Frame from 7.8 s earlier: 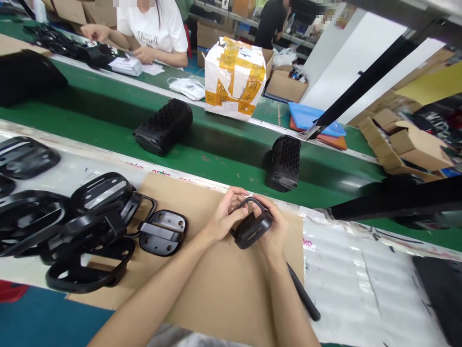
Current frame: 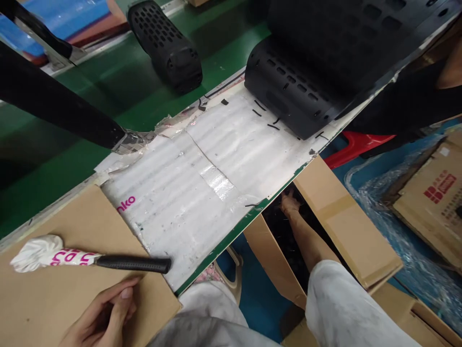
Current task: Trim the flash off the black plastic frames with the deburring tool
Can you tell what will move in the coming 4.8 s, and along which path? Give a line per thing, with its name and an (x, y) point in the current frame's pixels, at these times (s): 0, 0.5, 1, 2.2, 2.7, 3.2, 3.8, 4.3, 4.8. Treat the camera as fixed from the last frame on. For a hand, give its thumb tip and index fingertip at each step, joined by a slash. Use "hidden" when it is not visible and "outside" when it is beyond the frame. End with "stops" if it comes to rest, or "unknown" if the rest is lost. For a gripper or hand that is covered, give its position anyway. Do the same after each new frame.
bunch of black plastic handle strips: hidden hidden (288, 220) (306, 239) (317, 235) (348, 225) (159, 179) (146, 184) (147, 178)
right hand: (278, 204)/(281, 193) (279, 204)/(281, 197) (284, 212)/(287, 208) (306, 226)/(304, 230) unknown

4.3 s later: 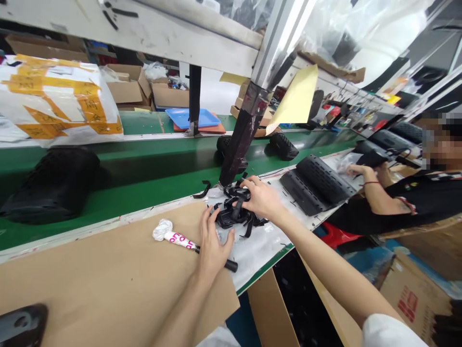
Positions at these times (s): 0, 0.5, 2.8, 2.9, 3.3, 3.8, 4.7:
left hand: (229, 227)/(220, 208) (227, 225)/(219, 209) (229, 226)/(227, 218) unknown
right hand: (235, 200)/(242, 188) (289, 219)/(284, 216) (291, 327)/(295, 311) (292, 327)/(295, 312) (289, 323)/(295, 308) (290, 317)/(296, 308) (295, 315)/(299, 310)

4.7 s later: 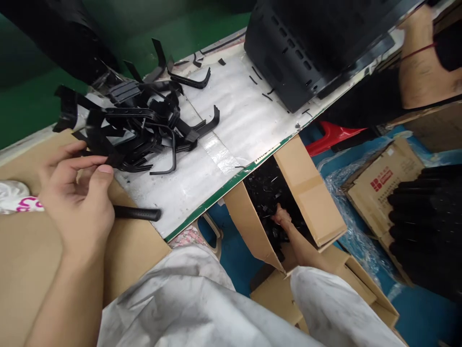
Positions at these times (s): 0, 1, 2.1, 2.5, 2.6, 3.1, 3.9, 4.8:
bunch of black plastic handle strips: (273, 214) (282, 211) (318, 188) (325, 99) (260, 71) (154, 119) (171, 117) (171, 117)
U-shaped black plastic handle strip: hidden hidden hidden hidden hidden hidden (133, 42) outside
curved black plastic handle strip: hidden (69, 115) (69, 115) (69, 115) (69, 115) (69, 115) (69, 115) (8, 97)
left hand: (115, 168)/(107, 159) (102, 170)/(101, 161) (77, 191)/(54, 172) (274, 260)/(275, 225) (263, 227)/(266, 199) (188, 164)/(197, 155) (9, 191)/(38, 194) outside/(8, 124)
right hand: (271, 214)/(276, 209) (284, 203)/(288, 194) (316, 184)/(323, 170) (326, 58)/(338, 11) (226, 11)/outside (118, 105)/(101, 52) (142, 35)/(134, 33) (110, 0)/(121, 10)

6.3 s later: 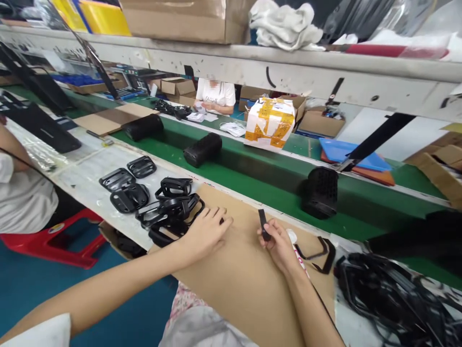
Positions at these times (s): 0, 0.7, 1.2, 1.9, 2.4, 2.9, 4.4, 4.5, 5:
black plastic end cap: (219, 222) (260, 204) (260, 217) (272, 228) (270, 227) (271, 227) (276, 228) stops
U-shaped black plastic handle strip: (263, 225) (293, 215) (284, 221) (289, 231) (268, 224) (261, 222) (263, 222) (262, 222) (259, 223)
left hand: (221, 240)/(227, 223) (269, 193)/(266, 202) (264, 202)/(261, 212) (273, 206)/(269, 214) (268, 208)/(268, 215) (267, 201)/(262, 216) (275, 209)/(271, 217) (274, 209)/(271, 216) (268, 204)/(259, 218)
right hand: (263, 224)/(269, 230) (294, 218)/(299, 199) (287, 219)/(298, 206) (303, 226)/(298, 212) (277, 227)/(284, 208) (278, 228)/(282, 207) (270, 231)/(284, 209) (270, 231)/(284, 209) (270, 233)/(280, 208)

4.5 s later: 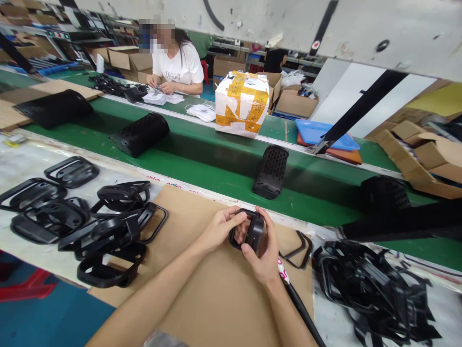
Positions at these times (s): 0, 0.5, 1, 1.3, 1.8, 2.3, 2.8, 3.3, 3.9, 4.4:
black plastic end cap: (251, 232) (249, 235) (266, 236) (261, 232) (253, 233) (250, 234) (245, 238) (221, 214) (236, 224) (237, 228)
black-handled hammer with white wrapped head: (286, 281) (286, 281) (286, 281) (286, 281) (286, 281) (286, 281) (286, 281) (281, 276) (262, 281) (245, 283)
U-shaped black plastic handle strip: (235, 229) (231, 231) (247, 223) (242, 222) (234, 228) (231, 228) (235, 222) (210, 205) (224, 214) (227, 215)
left hand: (247, 214)/(245, 219) (241, 206)/(231, 224) (246, 210)/(244, 234) (240, 205)/(240, 235) (234, 202)/(237, 232) (236, 202)/(232, 231) (238, 203)/(237, 222) (222, 194)/(210, 207) (237, 207)/(226, 220) (238, 208)/(231, 223)
right hand: (242, 242)/(259, 210) (242, 246)/(254, 210) (260, 245)/(278, 214) (258, 238)/(268, 208) (251, 241)/(257, 209) (245, 241)/(257, 211) (229, 247)/(250, 215) (275, 280)/(277, 275) (255, 258)/(257, 249) (245, 262)/(245, 257)

